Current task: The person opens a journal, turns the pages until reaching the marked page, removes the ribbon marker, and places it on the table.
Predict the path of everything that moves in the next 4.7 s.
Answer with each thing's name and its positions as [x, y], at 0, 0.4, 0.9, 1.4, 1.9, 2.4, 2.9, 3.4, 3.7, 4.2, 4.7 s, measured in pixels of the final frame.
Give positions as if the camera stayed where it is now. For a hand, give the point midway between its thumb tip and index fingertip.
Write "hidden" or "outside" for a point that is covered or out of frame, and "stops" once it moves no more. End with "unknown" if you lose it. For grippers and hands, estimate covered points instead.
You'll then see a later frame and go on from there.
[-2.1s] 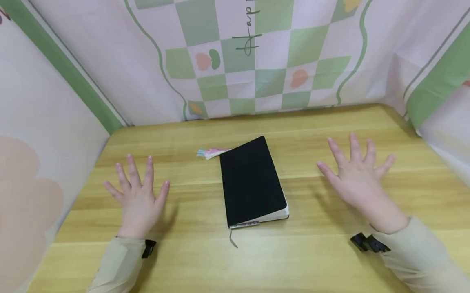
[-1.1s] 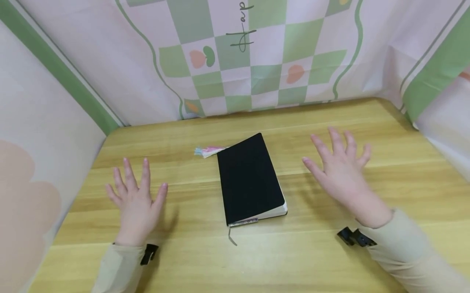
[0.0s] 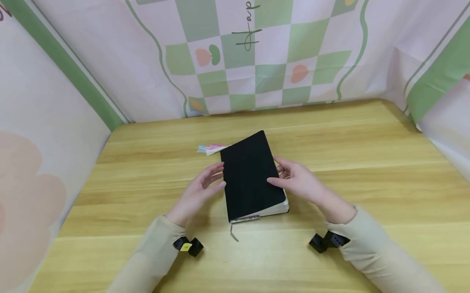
black journal: [252, 177] [251, 176] [245, 175] [242, 175] [232, 176] [228, 180] stops
left hand: [234, 173] [239, 170] [233, 167] [218, 166] [194, 177] [183, 191] [182, 192] [185, 191] [185, 190] [184, 186] [187, 173]
right hand: [280, 167] [277, 169] [250, 182] [229, 192] [224, 207] [226, 217] [237, 202] [256, 155] [256, 143] [264, 136] [267, 147]

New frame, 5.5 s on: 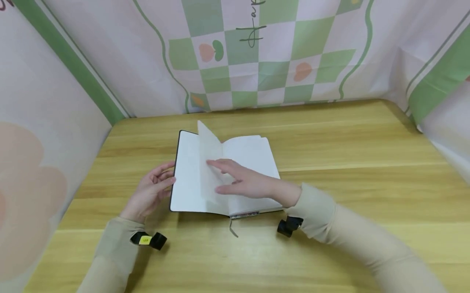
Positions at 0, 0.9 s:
right hand: [222, 175] [212, 199]

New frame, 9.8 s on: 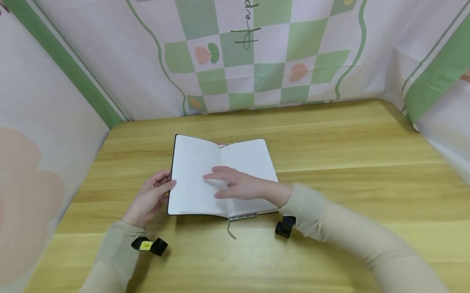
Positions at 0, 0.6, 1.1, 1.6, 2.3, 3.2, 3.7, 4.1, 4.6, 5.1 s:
right hand: [220, 186] [218, 199] [221, 195] [246, 154] [257, 148] [257, 155] [259, 157] [258, 150] [263, 150] [261, 146]

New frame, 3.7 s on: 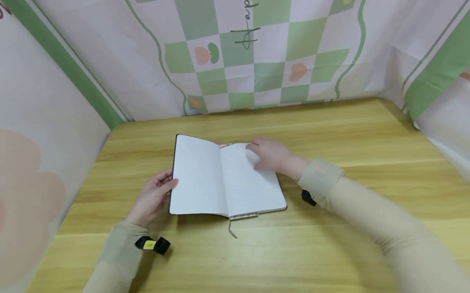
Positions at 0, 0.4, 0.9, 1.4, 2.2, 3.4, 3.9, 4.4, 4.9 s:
right hand: [259, 157] [259, 149] [263, 150] [261, 145] [270, 153] [232, 168] [217, 197] [213, 202] [212, 202]

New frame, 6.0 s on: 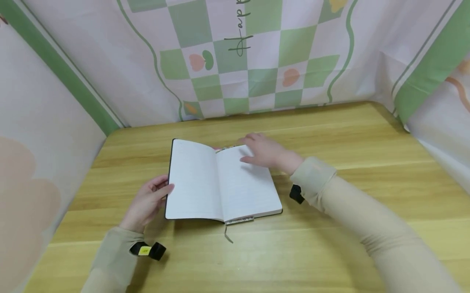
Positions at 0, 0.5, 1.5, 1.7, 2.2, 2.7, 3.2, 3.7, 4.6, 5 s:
right hand: [249, 150] [253, 155] [257, 155] [259, 157] [247, 157] [223, 172] [214, 191] [212, 196] [247, 150] [251, 151]

